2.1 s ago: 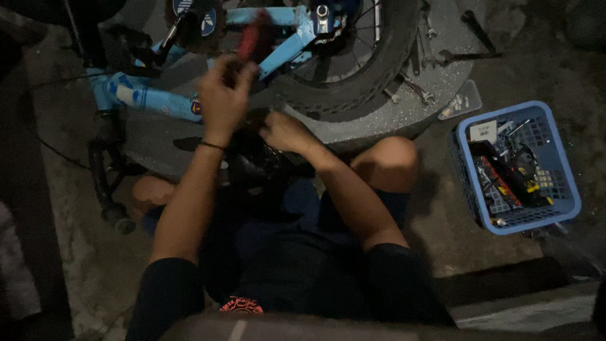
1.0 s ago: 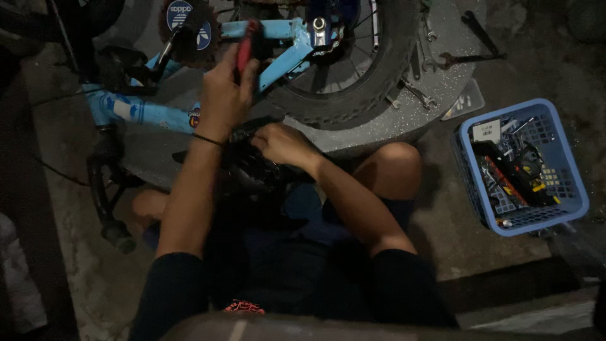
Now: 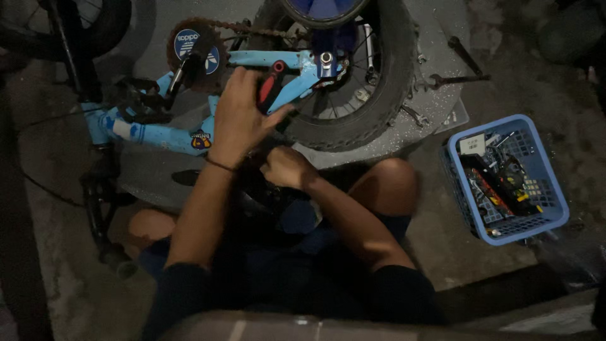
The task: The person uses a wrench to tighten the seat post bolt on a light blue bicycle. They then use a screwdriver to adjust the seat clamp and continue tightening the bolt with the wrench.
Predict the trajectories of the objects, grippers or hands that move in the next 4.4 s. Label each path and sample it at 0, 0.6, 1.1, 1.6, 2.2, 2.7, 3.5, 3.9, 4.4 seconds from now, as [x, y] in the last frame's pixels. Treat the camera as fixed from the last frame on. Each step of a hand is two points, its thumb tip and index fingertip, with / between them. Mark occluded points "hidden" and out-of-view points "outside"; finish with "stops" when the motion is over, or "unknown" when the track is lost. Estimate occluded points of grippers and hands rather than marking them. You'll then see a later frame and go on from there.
ratchet wrench with red and black handle: [254, 109] [275, 147] [279, 181] [272, 144] [244, 100] [240, 104] [234, 99] [268, 113] [257, 84]
small silver wrench: hidden hidden hidden hidden [261, 160] [257, 161] [260, 155] [281, 160] [284, 143]
light blue child's bicycle: [237, 85] [237, 85] [237, 85] [237, 85] [237, 85] [241, 96] [233, 89] [243, 93] [243, 74]
left hand: [289, 109]/[262, 79] [305, 140]/[307, 120] [313, 193]/[317, 187] [307, 147]/[307, 117] [255, 110]/[241, 81] [220, 128]/[229, 122] [217, 125]/[225, 117] [236, 128]/[241, 120] [277, 72]/[249, 48]
right hand: [263, 168]/[274, 171] [269, 168]/[271, 153] [271, 170]/[269, 157] [267, 168]/[263, 153] [261, 165]/[266, 164] [255, 164]/[254, 162] [263, 156]/[258, 149] [283, 161]/[278, 157] [277, 142]/[280, 140]

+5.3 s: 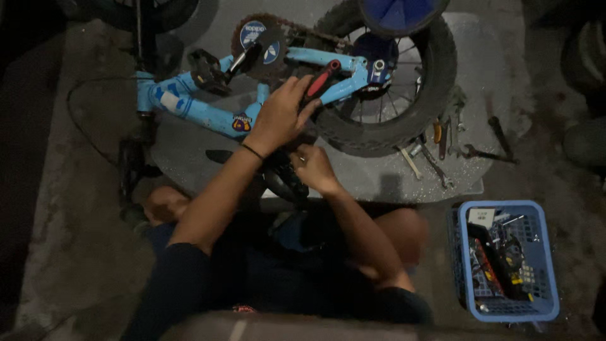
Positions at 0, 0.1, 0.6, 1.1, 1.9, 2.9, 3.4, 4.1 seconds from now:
ratchet wrench with red and black handle: [300, 104] [302, 105] [300, 102] [307, 132] [314, 160] [315, 126] [316, 145] [308, 168]
left hand: [317, 103]/[311, 77] [317, 106]/[312, 79] [338, 82]/[317, 76] [346, 126]/[334, 115] [329, 167]/[337, 149] [258, 138]/[260, 134] [258, 141]/[262, 135] [255, 133]/[265, 134]
right hand: [293, 156]/[300, 159] [294, 156]/[300, 158] [299, 157]/[298, 156] [294, 157]/[297, 142] [304, 163]/[298, 150] [322, 132]/[310, 116] [319, 153]/[311, 137] [310, 183]/[311, 167]

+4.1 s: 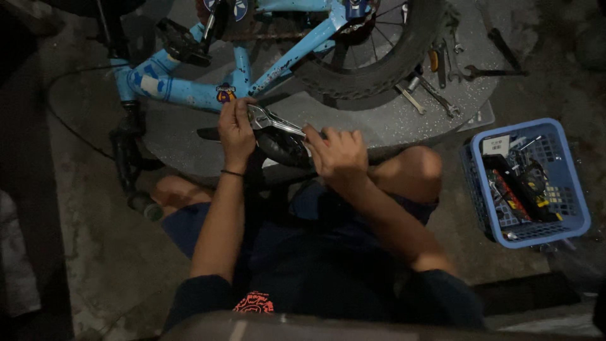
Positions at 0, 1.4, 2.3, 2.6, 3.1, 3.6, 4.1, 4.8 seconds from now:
ratchet wrench with red and black handle: [303, 132] [307, 127] [298, 75] [306, 87] [311, 120] [304, 92] [306, 107] [305, 113]
right hand: [308, 146]/[306, 128] [315, 137]/[310, 120] [292, 91]/[298, 65] [293, 99]/[310, 73] [306, 126]/[319, 112] [300, 101]/[305, 81] [302, 115]/[309, 96] [301, 120]/[306, 104]

